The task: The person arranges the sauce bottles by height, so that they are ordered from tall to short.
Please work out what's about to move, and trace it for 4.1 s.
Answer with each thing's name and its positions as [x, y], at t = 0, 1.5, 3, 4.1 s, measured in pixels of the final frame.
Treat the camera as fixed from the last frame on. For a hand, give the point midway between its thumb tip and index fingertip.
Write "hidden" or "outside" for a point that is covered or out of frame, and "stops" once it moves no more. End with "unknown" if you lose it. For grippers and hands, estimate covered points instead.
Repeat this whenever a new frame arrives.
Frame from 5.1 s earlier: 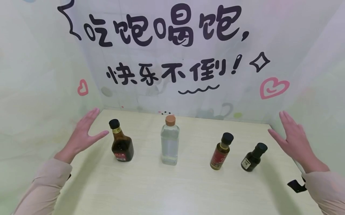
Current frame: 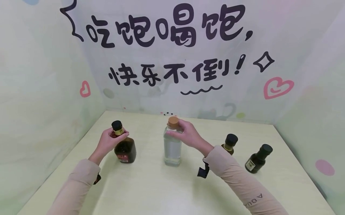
tall clear bottle with orange cap: [172, 143] [156, 126] [147, 116] [148, 116]
right hand: [168, 128] [151, 108] [141, 99] [141, 100]

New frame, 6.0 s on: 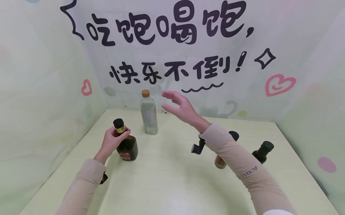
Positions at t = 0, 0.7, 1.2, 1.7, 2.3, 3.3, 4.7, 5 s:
right hand: [163, 98] [195, 106] [214, 108] [242, 110] [270, 122] [263, 137] [260, 148] [261, 149]

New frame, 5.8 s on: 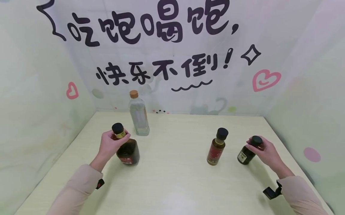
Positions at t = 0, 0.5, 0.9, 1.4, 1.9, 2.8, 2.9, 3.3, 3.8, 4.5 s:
wide brown sauce bottle with gold neck: [127, 148] [145, 141] [155, 126] [162, 118] [167, 118] stops
left hand: [128, 135] [149, 127] [159, 113] [166, 106] [170, 105] [171, 107] [171, 108] [171, 107] [169, 103] [163, 95]

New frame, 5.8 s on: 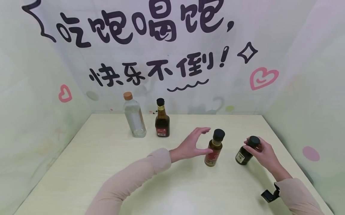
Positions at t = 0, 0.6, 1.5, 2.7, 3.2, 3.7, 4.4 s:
slim bottle with red label and black cap: [214, 150] [214, 150] [214, 150] [214, 150] [214, 150] [214, 150] [200, 134]
left hand: [212, 140] [221, 142] [220, 145] [222, 146] [223, 144] [223, 144] [208, 126]

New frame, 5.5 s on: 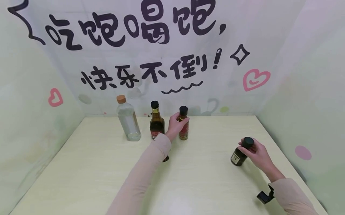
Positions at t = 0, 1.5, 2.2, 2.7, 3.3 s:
small dark bottle with white label: [241, 153] [240, 155] [244, 150] [240, 147] [233, 142]
left hand: [188, 116] [188, 117] [188, 116] [185, 111] [180, 129]
right hand: [243, 146] [242, 147] [248, 143] [243, 140] [235, 134]

